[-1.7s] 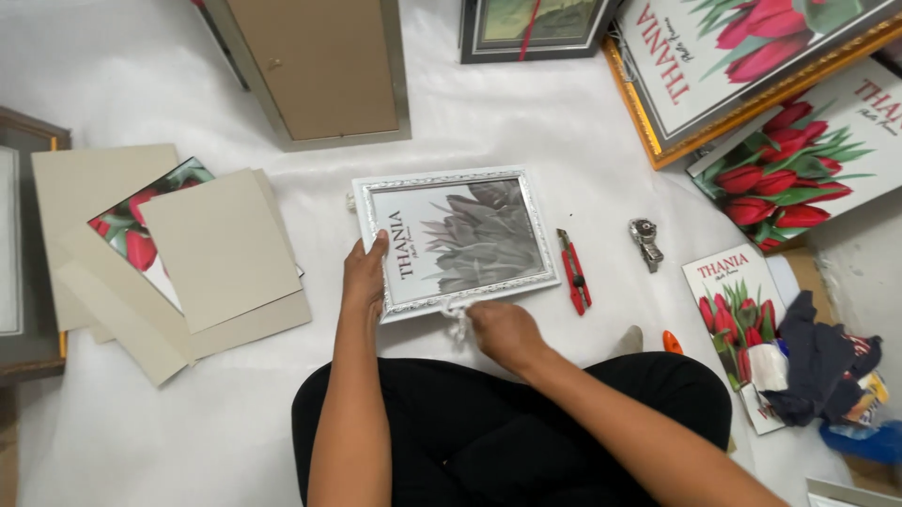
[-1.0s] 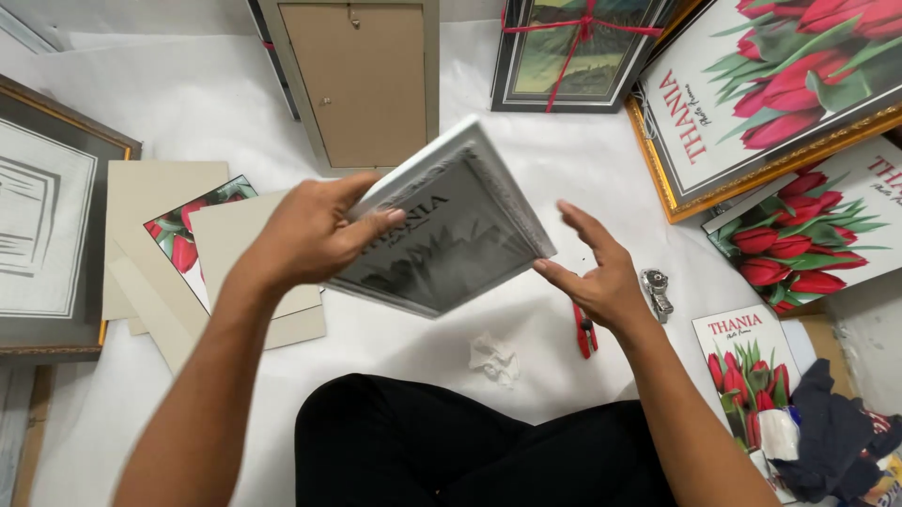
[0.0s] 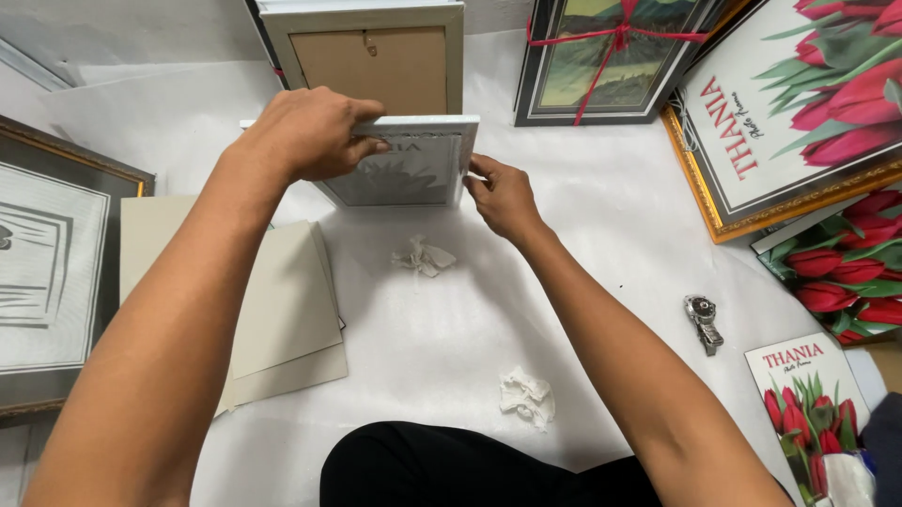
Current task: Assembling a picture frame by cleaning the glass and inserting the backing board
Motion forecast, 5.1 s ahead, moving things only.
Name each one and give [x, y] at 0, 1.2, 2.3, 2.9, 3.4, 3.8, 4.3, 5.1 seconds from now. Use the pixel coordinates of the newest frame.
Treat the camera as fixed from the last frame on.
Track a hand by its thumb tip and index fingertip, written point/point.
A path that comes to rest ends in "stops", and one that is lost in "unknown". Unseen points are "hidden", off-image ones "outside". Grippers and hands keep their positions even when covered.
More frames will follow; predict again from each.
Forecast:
white picture frame with grey tulip print: [388, 162] [399, 134] [514, 373] [514, 304] [512, 304] [502, 301] [505, 301] [511, 308]
left hand: [382, 143]/[365, 131] [358, 81]/[351, 50] [486, 409]/[515, 402] [397, 303]/[412, 303] [433, 311]/[419, 305] [423, 312]/[410, 303] [423, 316]/[414, 307] [430, 324]/[412, 310]
right hand: [470, 182]/[463, 156] [542, 388]/[537, 370] [648, 312]/[603, 327] [607, 302]/[613, 307] [594, 327]/[604, 311] [598, 326]/[604, 306] [590, 331]/[602, 308] [658, 339]/[653, 324]

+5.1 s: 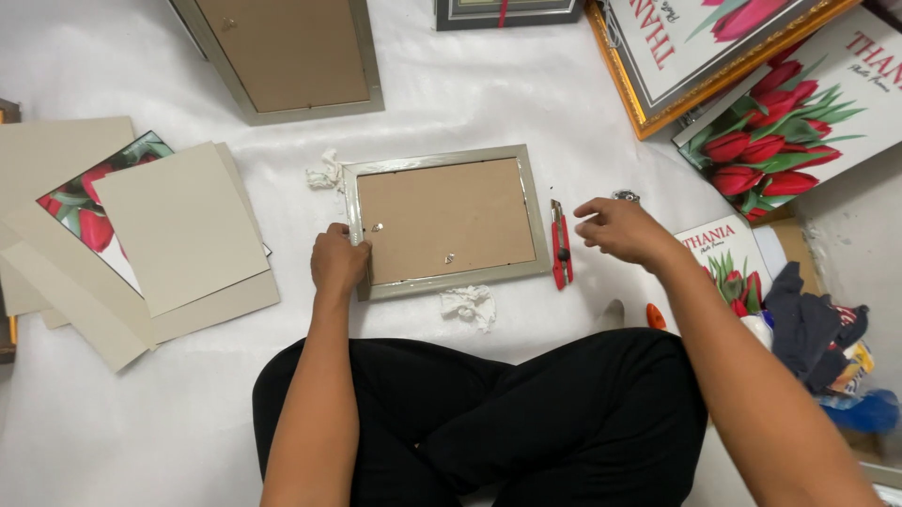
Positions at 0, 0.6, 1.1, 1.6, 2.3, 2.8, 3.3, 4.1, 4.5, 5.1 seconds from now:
paintbrush with orange-tipped handle: [655, 318] [655, 318] [718, 282] [391, 243] [522, 184] [482, 240] [527, 203] [539, 137] [517, 211] [465, 234]
right hand: [583, 229]/[581, 219] [684, 370]/[691, 358] [696, 285]/[722, 295] [393, 226]/[387, 231] [528, 186]/[524, 179] [490, 242]/[484, 228] [521, 213]/[523, 210] [538, 140]/[532, 133] [515, 221]/[514, 216] [465, 231]/[467, 241]

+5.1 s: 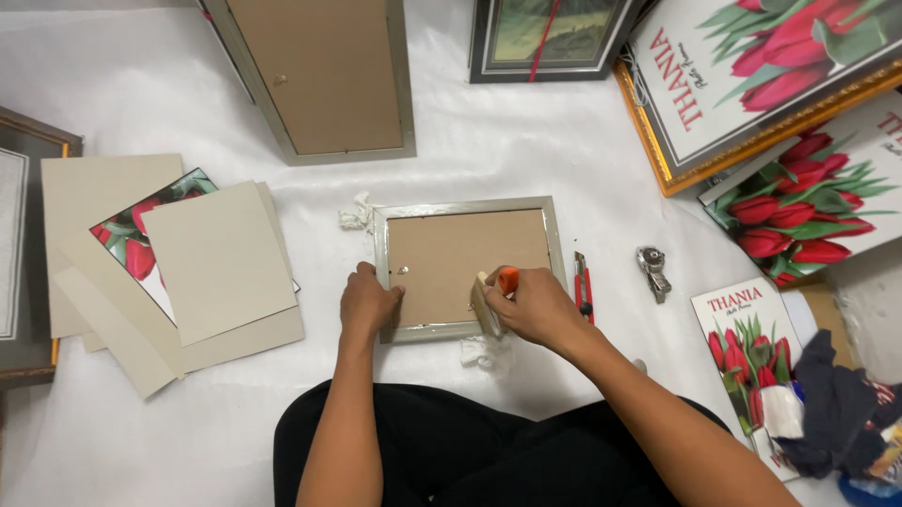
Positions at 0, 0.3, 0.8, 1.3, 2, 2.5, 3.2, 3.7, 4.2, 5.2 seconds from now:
crumpled white tissue: [485, 353] [485, 353] [485, 353] [485, 353] [485, 353] [485, 353] [485, 353] [481, 348] [504, 276] [500, 246]
paintbrush with orange-tipped handle: [492, 296] [525, 231] [403, 242] [498, 262] [468, 254] [462, 290] [619, 210] stops
left hand: [399, 291]/[371, 278] [397, 290]/[371, 280] [390, 281]/[371, 275] [382, 273]/[366, 266] [376, 275]/[370, 270] [376, 275]/[371, 271] [383, 274]/[371, 270] [384, 272]/[370, 265] [390, 275]/[374, 267] [392, 278]/[375, 268]
right hand: [492, 293]/[493, 302] [524, 240]/[520, 230] [409, 253]/[404, 241] [515, 262]/[502, 253] [478, 262]/[470, 255] [464, 277]/[459, 285] [594, 190]/[616, 161] [484, 393]/[462, 351] [509, 293]/[509, 286] [470, 276]/[488, 249]

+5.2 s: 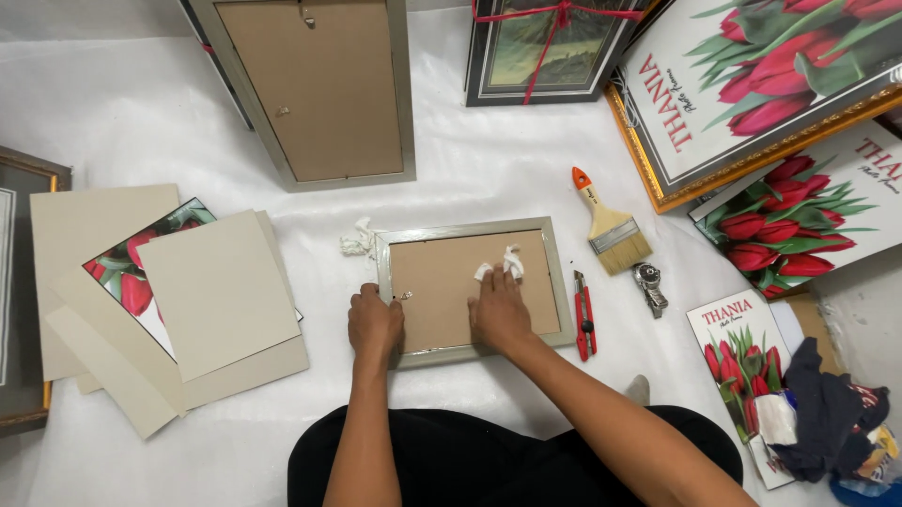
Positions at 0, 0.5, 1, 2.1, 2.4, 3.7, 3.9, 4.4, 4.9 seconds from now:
crumpled white tissue: [500, 268] [477, 286] [540, 320] [502, 309] [510, 291] [389, 246] [407, 236] [463, 253] [411, 291]
right hand: [473, 299]/[489, 272] [483, 294]/[485, 293] [543, 329]/[541, 321] [505, 318]/[502, 316] [513, 302]/[511, 298] [389, 269]/[385, 251] [404, 280]/[396, 253] [470, 289]/[478, 263] [420, 331]/[424, 303]

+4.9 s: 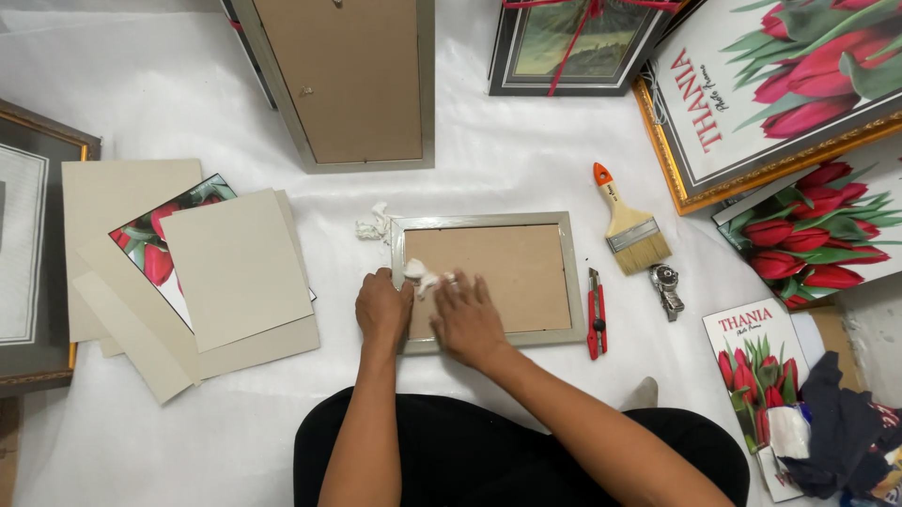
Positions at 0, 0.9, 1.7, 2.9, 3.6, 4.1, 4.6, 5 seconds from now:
white picture frame with grey tulip print: [486, 280] [486, 280] [507, 277] [473, 265] [476, 263] [478, 272] stops
crumpled white tissue: [424, 277] hidden hidden hidden hidden hidden [595, 278] [542, 286]
left hand: [406, 286]/[389, 278] [411, 282]/[392, 289] [392, 273]/[406, 260] [372, 246]/[380, 273] [372, 253]/[380, 271] [390, 256]/[394, 270] [390, 257]/[392, 273] [383, 250]/[385, 266]
right hand: [432, 318]/[437, 290] [565, 280]/[580, 261] [606, 265]/[594, 248] [569, 255]/[574, 269] [567, 256]/[572, 256] [567, 271]/[566, 261] [599, 301]/[609, 291] [503, 316]/[515, 296]

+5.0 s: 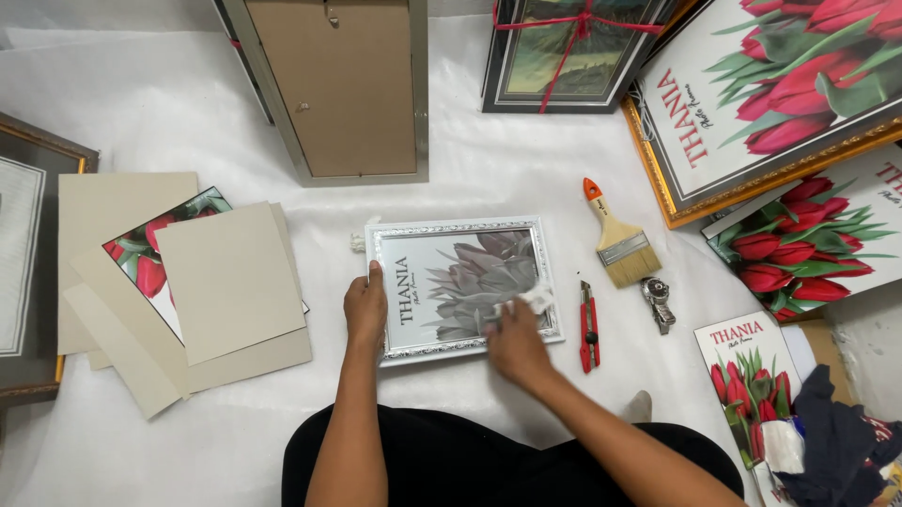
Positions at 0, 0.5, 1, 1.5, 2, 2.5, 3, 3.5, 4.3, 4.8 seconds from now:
white picture frame with grey tulip print: [462, 289] [462, 287] [462, 289] [462, 289] [459, 289] [462, 291] [465, 293] [464, 293] [444, 267] [396, 161]
crumpled white tissue: [530, 300] [415, 228] [404, 230] [465, 228] [518, 319] [416, 316] [444, 319] [534, 327] [572, 364] [572, 364]
left hand: [373, 265]/[376, 280] [355, 258]/[383, 282] [360, 259]/[385, 285] [363, 262]/[385, 286] [365, 259]/[381, 279] [359, 261]/[385, 284] [387, 270]/[386, 288] [390, 273]/[386, 289] [386, 239]/[363, 251] [431, 120]/[384, 99]
right hand: [492, 330]/[504, 310] [411, 253]/[406, 245] [398, 244]/[403, 225] [470, 238]/[479, 220] [500, 340]/[536, 318] [413, 333]/[439, 296] [444, 341]/[459, 301] [522, 370]/[554, 319] [563, 286]/[580, 266] [563, 290]/[571, 275]

